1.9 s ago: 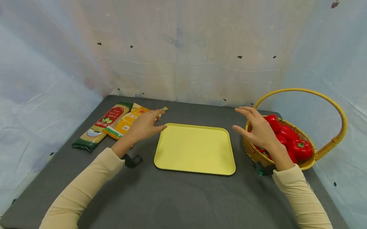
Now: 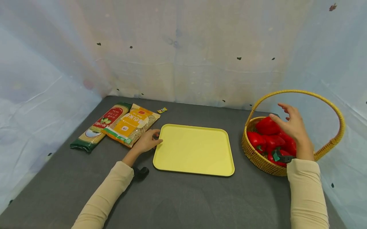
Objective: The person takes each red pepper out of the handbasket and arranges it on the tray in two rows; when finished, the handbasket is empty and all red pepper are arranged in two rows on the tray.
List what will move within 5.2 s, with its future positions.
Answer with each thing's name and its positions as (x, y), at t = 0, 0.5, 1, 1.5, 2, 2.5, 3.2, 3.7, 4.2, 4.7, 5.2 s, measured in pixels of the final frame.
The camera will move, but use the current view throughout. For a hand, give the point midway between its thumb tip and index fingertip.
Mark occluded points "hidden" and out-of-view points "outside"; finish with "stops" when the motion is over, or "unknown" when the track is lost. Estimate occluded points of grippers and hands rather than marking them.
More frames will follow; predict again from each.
red bell pepper: (268, 125) (268, 125) (268, 125) (268, 125) (268, 126) (272, 122) (270, 119) (250, 118) (216, 115) (190, 119) (176, 122)
right hand: (274, 109) (274, 109) (272, 113) (272, 116) (270, 118) (274, 115) (271, 113) (249, 113) (214, 111) (187, 114) (173, 119)

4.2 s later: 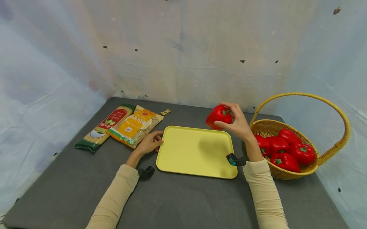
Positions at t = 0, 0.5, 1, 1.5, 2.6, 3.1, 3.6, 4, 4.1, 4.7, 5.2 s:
red bell pepper: (219, 117) (194, 120) (179, 124) (176, 125) stops
right hand: (217, 113) (190, 116) (176, 121) (173, 123) (172, 122) (177, 119) (186, 116) (202, 116) (207, 116) (233, 123) (261, 120)

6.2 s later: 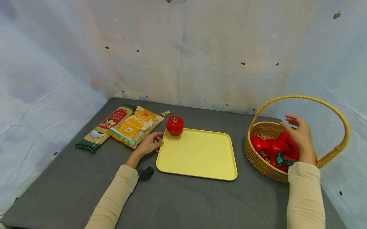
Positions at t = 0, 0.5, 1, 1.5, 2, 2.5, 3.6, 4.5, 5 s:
red bell pepper: (288, 139) (288, 139) (287, 137) (286, 136) (284, 134) (281, 127) (255, 127) (216, 120) (206, 121)
right hand: (282, 119) (282, 126) (280, 131) (280, 133) (282, 129) (287, 120) (263, 121) (223, 116) (210, 118)

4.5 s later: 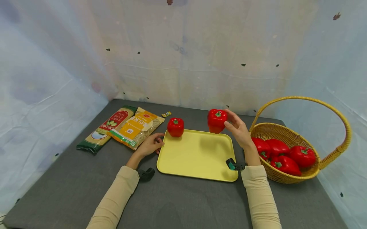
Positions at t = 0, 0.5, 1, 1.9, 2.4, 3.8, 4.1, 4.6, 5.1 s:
red bell pepper: (217, 121) (207, 122) (199, 128) stops
right hand: (223, 117) (211, 119) (203, 124) (202, 125) (202, 126) (238, 119) (257, 120) (271, 121) (275, 124)

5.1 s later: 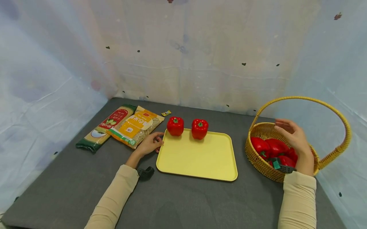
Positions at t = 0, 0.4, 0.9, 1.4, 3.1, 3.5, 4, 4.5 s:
red bell pepper: (276, 146) (276, 146) (276, 146) (275, 147) (276, 132) (270, 129) (256, 126) (242, 123)
right hand: (275, 124) (275, 128) (273, 134) (272, 139) (276, 127) (271, 127) (258, 124) (240, 118)

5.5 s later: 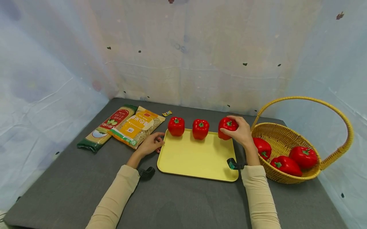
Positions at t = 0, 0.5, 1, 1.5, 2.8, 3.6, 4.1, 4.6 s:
right hand: (222, 123) (219, 126) (218, 127) (218, 127) (234, 121) (261, 122) (266, 126) (264, 131)

